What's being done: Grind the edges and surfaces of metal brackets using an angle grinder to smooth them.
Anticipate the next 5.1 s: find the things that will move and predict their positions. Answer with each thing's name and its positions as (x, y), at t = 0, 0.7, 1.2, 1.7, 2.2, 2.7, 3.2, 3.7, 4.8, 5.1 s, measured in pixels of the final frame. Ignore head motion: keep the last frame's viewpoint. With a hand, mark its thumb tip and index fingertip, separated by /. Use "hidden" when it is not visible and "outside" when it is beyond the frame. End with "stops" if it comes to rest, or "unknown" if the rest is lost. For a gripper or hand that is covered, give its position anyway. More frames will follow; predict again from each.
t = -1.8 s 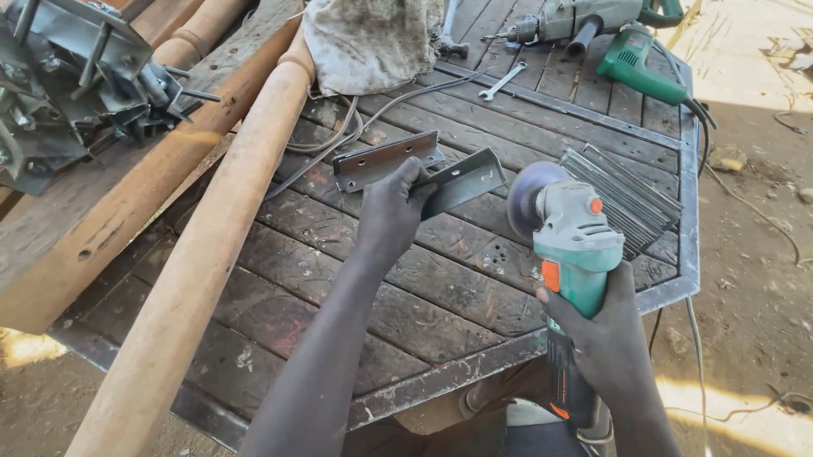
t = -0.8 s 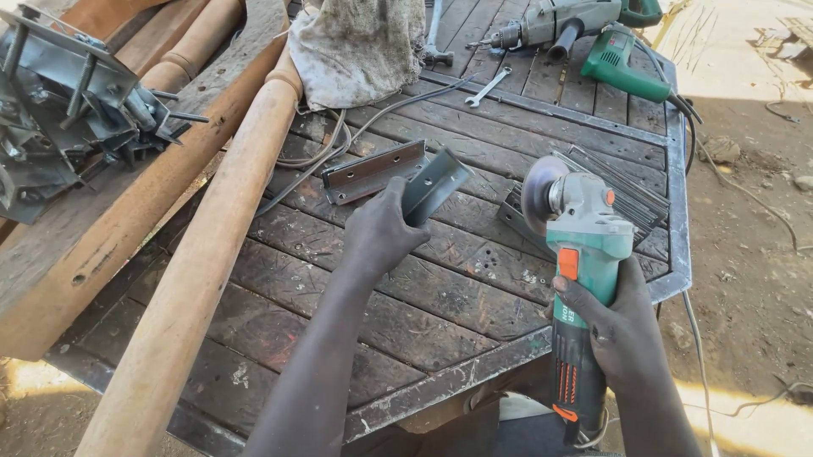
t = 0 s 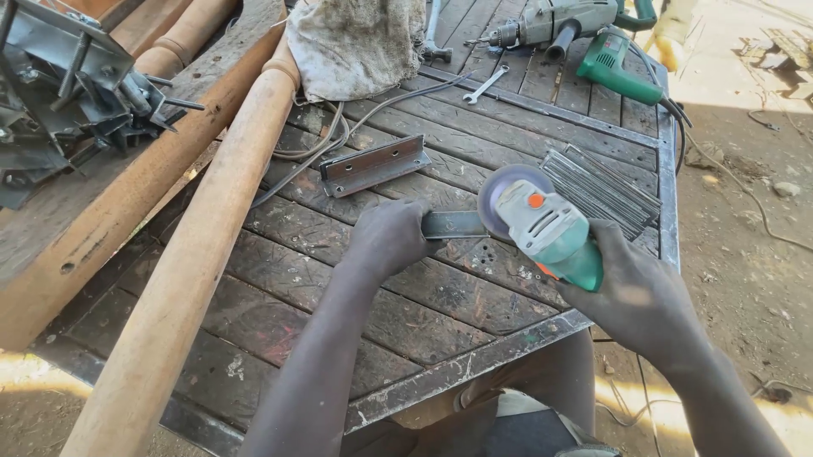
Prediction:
teal angle grinder: (568, 258) (583, 248) (574, 261) (560, 272) (557, 283) (562, 289) (558, 292) (548, 293) (566, 264) (565, 263)
steel angle bracket with holes: (434, 226) (433, 207) (421, 215) (417, 205) (422, 220) (415, 211) (418, 211) (411, 199) (393, 175) (392, 176)
left hand: (438, 242)/(420, 227) (451, 234)/(429, 197) (406, 176)/(437, 232) (404, 187)/(389, 217) (412, 199)/(402, 213) (403, 187)/(394, 203) (405, 190)/(399, 201) (394, 180)/(392, 200) (382, 155)/(410, 161) (391, 168)/(390, 158)
right hand: (562, 288)/(586, 239) (559, 270)/(574, 216) (557, 286)/(548, 234) (562, 293)/(546, 266) (550, 305)/(538, 275) (547, 312)/(541, 270) (565, 308)/(533, 293) (523, 316)/(532, 271) (539, 280)/(564, 240) (535, 279)/(556, 242)

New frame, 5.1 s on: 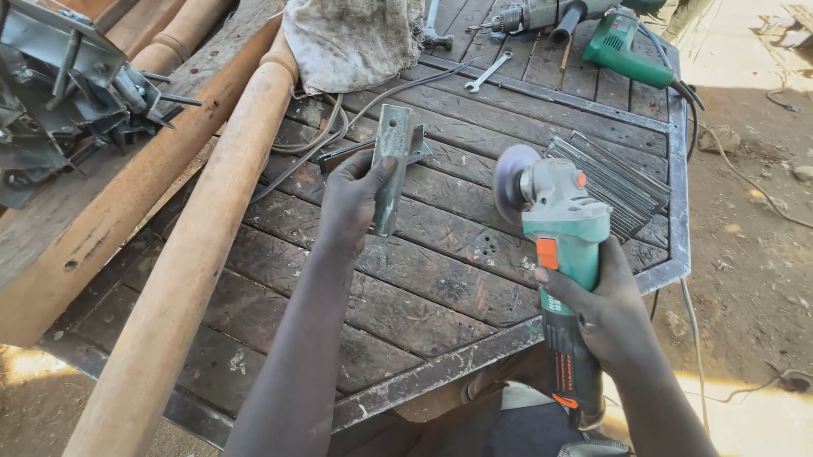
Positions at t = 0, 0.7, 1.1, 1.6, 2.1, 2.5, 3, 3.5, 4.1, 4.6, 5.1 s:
teal angle grinder: (570, 256) (486, 279) (508, 273) (521, 282) (517, 286) (496, 303) (517, 269) (502, 271) (516, 277) (529, 276) (496, 287)
steel angle bracket with holes: (393, 170) (375, 173) (377, 169) (339, 168) (351, 154) (370, 161) (385, 180) (381, 181) (383, 180) (347, 173) (348, 179)
left hand: (391, 162)/(391, 151) (347, 160)/(367, 156) (341, 154)/(368, 147) (318, 128)/(339, 133) (326, 135)/(324, 125) (347, 137)/(346, 136) (367, 151)/(368, 148) (367, 155)/(368, 152) (365, 153)/(368, 143) (303, 143)/(323, 145) (322, 137)/(332, 136)
right hand: (539, 273)/(561, 235) (459, 304)/(496, 275) (474, 294)/(519, 272) (490, 296)/(513, 256) (490, 306)/(516, 283) (471, 333)/(499, 292) (493, 292)/(533, 263) (479, 297)/(518, 267) (492, 302)/(532, 276) (500, 294)/(526, 262) (497, 296)/(479, 293)

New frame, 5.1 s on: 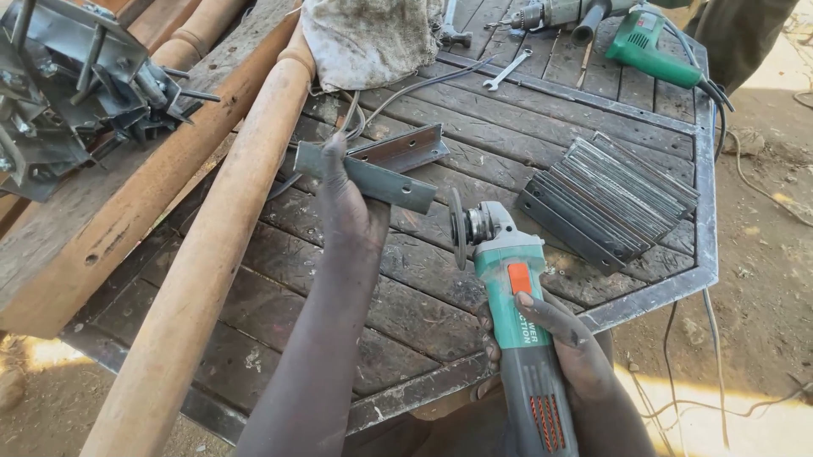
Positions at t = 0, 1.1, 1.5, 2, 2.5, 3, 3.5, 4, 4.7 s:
teal angle grinder: (516, 292) (498, 293) (505, 290) (532, 287) (504, 289) (537, 297) (498, 310) (495, 305) (509, 310)
steel angle bracket with holes: (366, 179) (360, 179) (366, 183) (342, 182) (376, 195) (365, 183) (365, 191) (369, 194) (370, 197)
left hand: (342, 136)/(350, 135) (335, 139)/(351, 140) (345, 144)/(347, 141) (285, 139)/(308, 136) (313, 149)/(347, 154) (325, 142)/(329, 134) (296, 130)/(322, 155) (308, 138)/(323, 149) (325, 129)/(341, 149)
right hand: (517, 302)/(496, 298) (482, 303)/(484, 281) (497, 301)/(491, 278) (502, 306)/(527, 255) (484, 316)/(527, 267) (535, 308)/(513, 289) (496, 319)/(483, 282) (486, 319)/(481, 287) (481, 331)/(497, 281)

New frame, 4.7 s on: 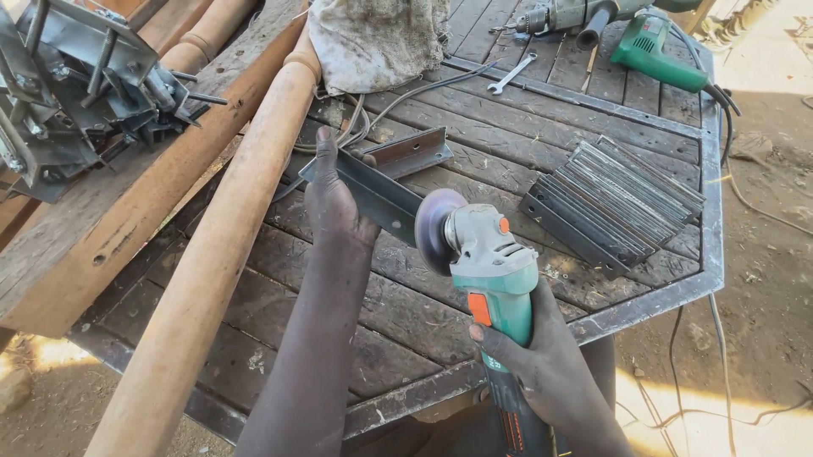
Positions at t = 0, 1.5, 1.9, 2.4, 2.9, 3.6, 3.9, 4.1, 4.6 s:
teal angle grinder: (502, 308) (520, 302) (509, 310) (562, 314) (583, 316) (700, 335) (718, 346) (719, 349) (637, 331)
steel angle bracket with holes: (366, 196) (367, 177) (365, 172) (429, 180) (403, 155) (421, 162) stops
steel angle bracket with holes: (572, 236) (572, 236) (572, 236) (572, 236) (568, 231) (564, 224) (570, 236) (572, 247) (488, 277)
left hand: (323, 129)/(339, 148) (302, 144)/(328, 145) (291, 141)/(335, 136) (405, 192)/(403, 191) (377, 155)/(371, 135) (563, 255)/(583, 244) (554, 235)/(574, 242) (581, 236)/(563, 248) (477, 239)/(479, 266)
right hand: (473, 328)/(491, 280) (490, 318)/(515, 266) (486, 330)/(498, 277) (542, 326)/(548, 283) (569, 327)/(571, 289) (700, 336)/(680, 313) (716, 345)/(691, 330) (718, 348)/(698, 329) (601, 340)/(632, 311)

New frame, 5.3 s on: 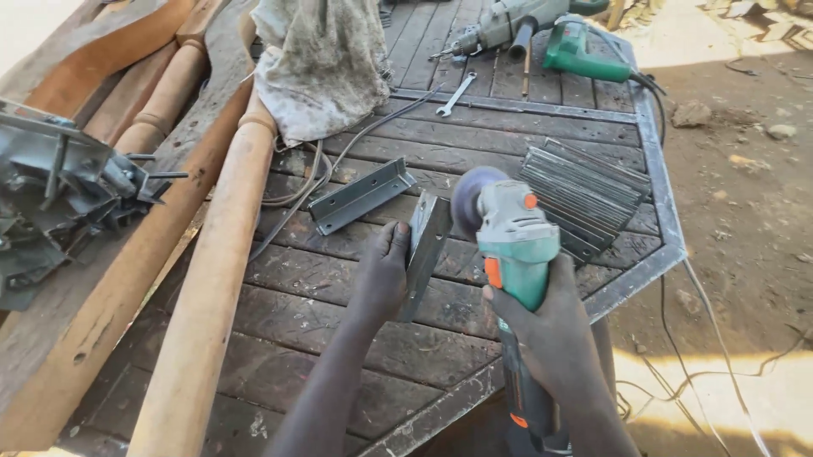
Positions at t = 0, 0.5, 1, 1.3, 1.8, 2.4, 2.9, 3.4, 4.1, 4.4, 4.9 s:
teal angle grinder: (521, 275) (515, 279) (513, 291) (512, 292) (520, 296) (510, 298) stops
steel angle bracket with holes: (423, 254) (417, 253) (410, 241) (416, 246) (401, 248) (396, 248) (391, 250) (389, 237) (392, 247) (392, 245) (392, 252)
left hand: (402, 224)/(409, 253) (402, 223)/(402, 253) (389, 213)/(398, 238) (402, 216)/(406, 246) (390, 214)/(399, 241) (385, 212)/(385, 243) (384, 217)/(379, 246) (375, 222)/(377, 240) (385, 246)/(399, 232) (379, 247)/(395, 232) (381, 255)/(387, 248)
right hand: (487, 289)/(520, 254) (488, 294)/(516, 261) (522, 289)/(482, 288) (530, 284)/(498, 301) (535, 292)/(499, 304) (521, 299)/(486, 302) (515, 299)/(488, 307) (507, 306)/(493, 302) (486, 319)/(505, 269) (486, 324)/(506, 274) (502, 312)/(496, 288)

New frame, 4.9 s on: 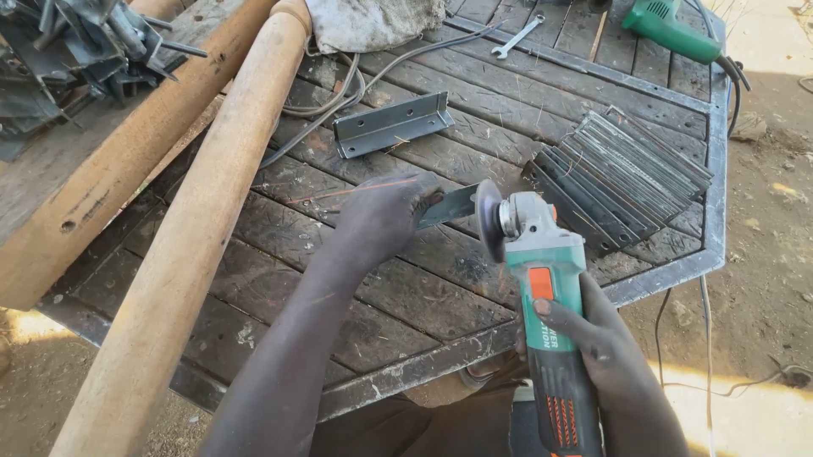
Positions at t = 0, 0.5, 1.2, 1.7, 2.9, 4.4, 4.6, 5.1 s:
teal angle grinder: (549, 294) (558, 296) (535, 294) (533, 292) (533, 300) (563, 294) (561, 295) (536, 296)
steel angle bracket with holes: (429, 212) (394, 202) (412, 202) (412, 205) (410, 193) (400, 230) (407, 198) (431, 192)
left hand: (415, 212)/(423, 205) (378, 212)/(397, 212) (409, 198)/(417, 194) (420, 192)/(415, 199) (406, 190)/(417, 185) (400, 232)/(398, 219) (366, 194)/(398, 185) (421, 186)/(422, 175)
right hand: (539, 305)/(533, 276) (563, 302)/(534, 283) (540, 299)/(515, 290) (538, 300)/(511, 285) (524, 311)/(515, 280) (555, 302)/(552, 274) (546, 308)/(549, 276) (508, 319)/(553, 288)

